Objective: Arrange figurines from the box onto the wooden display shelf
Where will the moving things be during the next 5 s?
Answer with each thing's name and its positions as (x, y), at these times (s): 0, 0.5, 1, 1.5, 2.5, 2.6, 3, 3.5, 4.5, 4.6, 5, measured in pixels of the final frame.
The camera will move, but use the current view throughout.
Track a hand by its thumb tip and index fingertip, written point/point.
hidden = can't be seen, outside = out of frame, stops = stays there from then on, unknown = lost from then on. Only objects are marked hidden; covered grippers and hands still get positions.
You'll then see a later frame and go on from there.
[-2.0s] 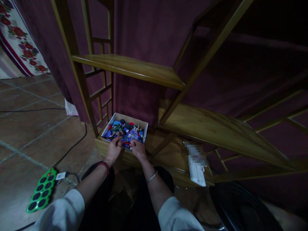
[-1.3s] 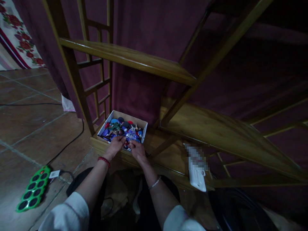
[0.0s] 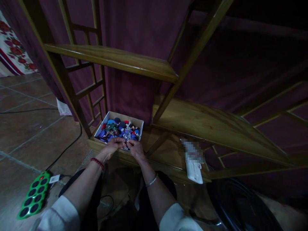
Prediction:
left hand: (128, 144)/(125, 142) (131, 141)/(129, 142) (131, 143)/(129, 142) (129, 137)/(128, 141) (129, 139)/(126, 137) (129, 139)/(126, 136) (128, 139)/(125, 136) (129, 136)/(125, 137) (127, 134)/(125, 130) stops
right hand: (127, 143)/(125, 142) (130, 141)/(127, 143) (131, 140)/(127, 143) (130, 139)/(126, 142) (130, 137)/(127, 139) (130, 137)/(127, 140) (130, 137)/(127, 137) (128, 139)/(126, 137) stops

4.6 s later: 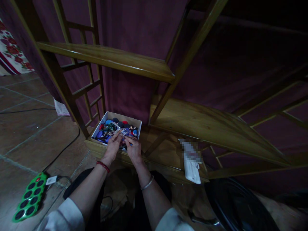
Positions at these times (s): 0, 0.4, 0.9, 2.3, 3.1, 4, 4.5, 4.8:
right hand: (126, 139)/(123, 136) (126, 139)/(122, 137) (127, 139)/(126, 139) (129, 135)/(127, 135) (130, 134)/(127, 135) (127, 136)/(127, 132) (125, 137)/(125, 133) (125, 138)/(124, 134)

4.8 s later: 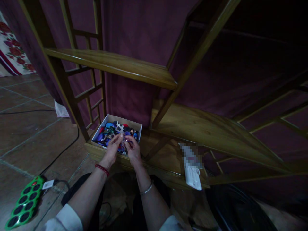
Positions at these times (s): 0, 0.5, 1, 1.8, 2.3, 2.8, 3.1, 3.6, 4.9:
left hand: (123, 136)/(124, 135) (123, 135)/(124, 134) (123, 135)/(122, 135) (121, 134)/(122, 132) (120, 134)/(120, 133) (120, 134)/(119, 132) (119, 134)/(119, 133) (120, 135)/(119, 132) (114, 139)/(115, 135)
right hand: (126, 142)/(125, 138) (125, 142)/(124, 137) (126, 141)/(122, 137) (125, 140)/(125, 136) (125, 140)/(130, 134) (131, 139)/(129, 135) (130, 139)/(128, 135) (129, 139)/(126, 137) (126, 144)/(123, 142)

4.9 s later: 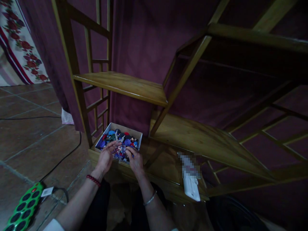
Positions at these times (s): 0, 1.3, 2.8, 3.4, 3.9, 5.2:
clear crystal deer figurine: (120, 148) (137, 164) hidden hidden hidden outside
left hand: (117, 145)/(117, 142) (143, 180)/(137, 167) unknown
right hand: (127, 150)/(124, 149) (141, 170)/(134, 164) unknown

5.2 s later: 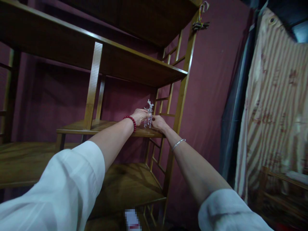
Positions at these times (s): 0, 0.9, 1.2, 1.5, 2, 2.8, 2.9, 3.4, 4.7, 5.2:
left hand: (152, 116)/(151, 114) (150, 118)/(150, 115) (150, 119)/(151, 115) (153, 118)/(152, 115) (155, 119)/(154, 116) (154, 120)/(152, 117) (154, 120)/(152, 117) (153, 120)/(152, 118) (146, 124)/(145, 122) (146, 126)/(146, 125)
right hand: (149, 122)/(148, 121) (149, 124)/(148, 121) (149, 124)/(149, 123) (151, 123)/(151, 123) stops

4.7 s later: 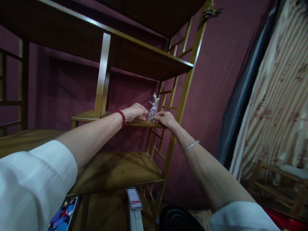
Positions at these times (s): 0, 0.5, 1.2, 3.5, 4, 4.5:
right hand: (154, 117)/(155, 117) (154, 118)/(154, 117) (154, 119)/(155, 117) outside outside (98, 183)/(98, 180)

